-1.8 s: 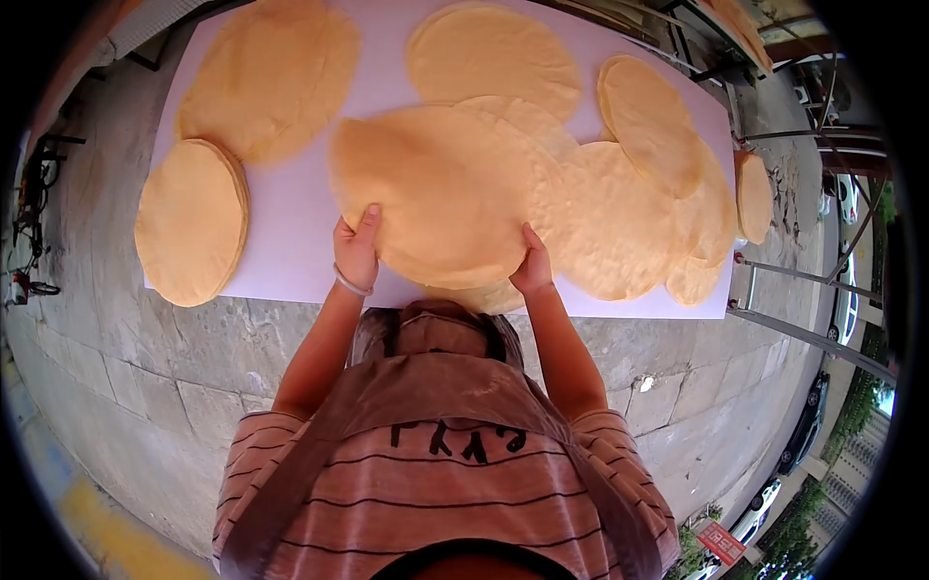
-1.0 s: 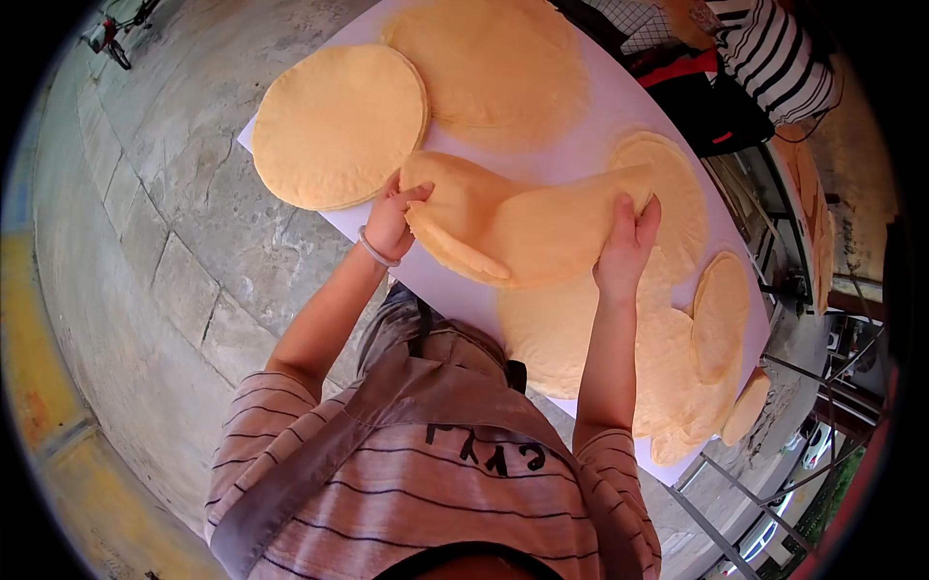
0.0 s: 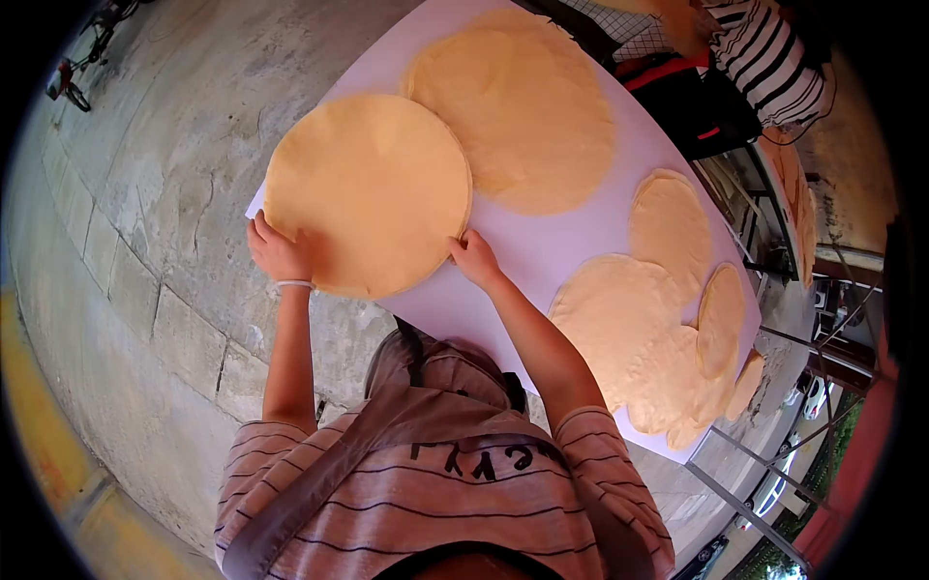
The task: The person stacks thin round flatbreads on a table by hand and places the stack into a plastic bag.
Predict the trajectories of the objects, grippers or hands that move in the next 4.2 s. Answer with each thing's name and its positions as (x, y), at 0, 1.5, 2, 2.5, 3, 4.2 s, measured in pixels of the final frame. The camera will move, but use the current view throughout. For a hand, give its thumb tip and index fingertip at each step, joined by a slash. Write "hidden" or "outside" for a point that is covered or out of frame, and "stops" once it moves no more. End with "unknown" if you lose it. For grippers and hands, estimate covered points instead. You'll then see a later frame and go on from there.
thin bunch of round flatbreads: (367, 194) (457, 223) stops
single round flatbread: (613, 325) (643, 383) (643, 490) (635, 539) (682, 511) (748, 400)
left hand: (305, 226)/(274, 212) (743, 297)/(766, 240) outside outside (732, 463)/(730, 463) (732, 403)/(732, 403)
right hand: (454, 237)/(460, 239) (681, 419)/(682, 407) (654, 525)/(661, 515) (636, 550)/(640, 544) (689, 529)/(691, 526) (702, 475)/(701, 472)

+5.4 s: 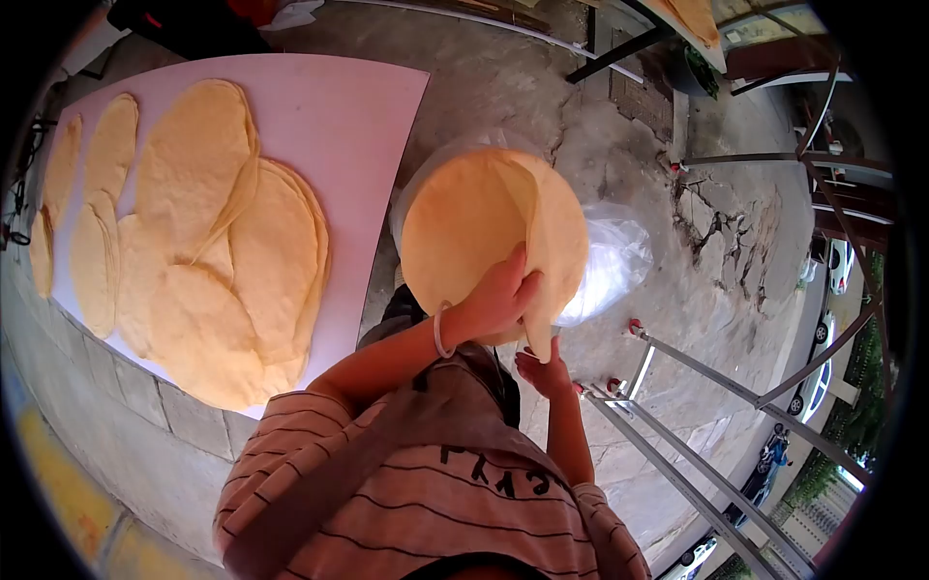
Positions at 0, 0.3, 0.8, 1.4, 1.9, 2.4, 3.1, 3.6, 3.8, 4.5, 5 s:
single round flatbread: (543, 244) (518, 226) (494, 243) (494, 243) hidden hidden hidden hidden hidden hidden hidden
thick stack of round flatbreads: (472, 239) (472, 239) (472, 239) (472, 239) (487, 233) (481, 244) (483, 239) (489, 256) (494, 246) (487, 237) (479, 235)
clear plastic bag: (472, 146) (472, 146) (472, 146) (472, 152) (452, 181) stops
left hand: (523, 271)/(515, 245) (444, 284)/(440, 263) (386, 271)/(403, 271) (397, 178)/(411, 178) (392, 296)/(412, 281) (396, 295)/(408, 280) (413, 279)/(421, 268) (417, 288)/(424, 277) (419, 282)/(428, 270) (422, 298)/(424, 285) (454, 293)/(430, 296)
right hand: (548, 340)/(528, 346) (597, 290)/(590, 286) (588, 267)/(587, 270) (554, 190)/(554, 196) (518, 184)/(504, 150) (515, 197)/(494, 169) (513, 190)/(499, 165) (544, 227)/(529, 184) (539, 202)/(524, 173) (530, 171)/(508, 158) (495, 160)/(497, 139)

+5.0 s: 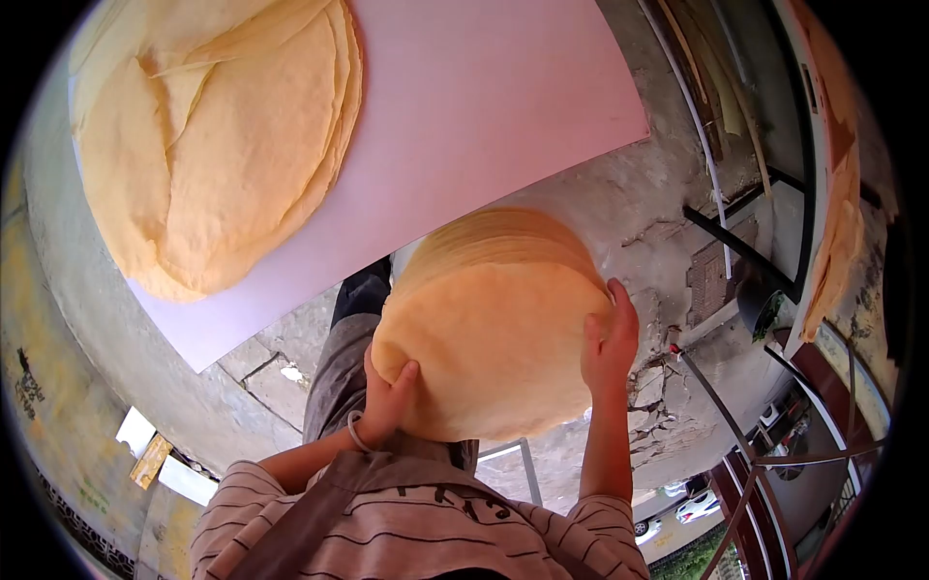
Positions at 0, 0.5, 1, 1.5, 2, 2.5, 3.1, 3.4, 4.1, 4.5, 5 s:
thick stack of round flatbreads: (493, 333) (513, 328) (521, 344) (525, 347) (530, 357) (522, 355) (591, 419) (531, 344) (508, 328) stops
left hand: (413, 366)/(387, 336) (431, 381)/(410, 341) (494, 295)/(476, 246) (500, 352)/(504, 307) (519, 377)/(534, 334) (532, 392)/(538, 357) (510, 470)/(522, 439) (468, 383)/(471, 354) (415, 322)/(434, 322) (421, 235)/(428, 227) (407, 196)/(407, 194)
right hand: (596, 309)/(621, 282) (624, 278)/(623, 267) (634, 363)/(648, 358) (554, 414)/(553, 408) (553, 410)/(551, 404) (557, 420)/(549, 402) (588, 504)/(586, 463) (576, 416)/(563, 396) (593, 403)/(562, 400) (583, 299)/(577, 297) (592, 321)/(587, 323)

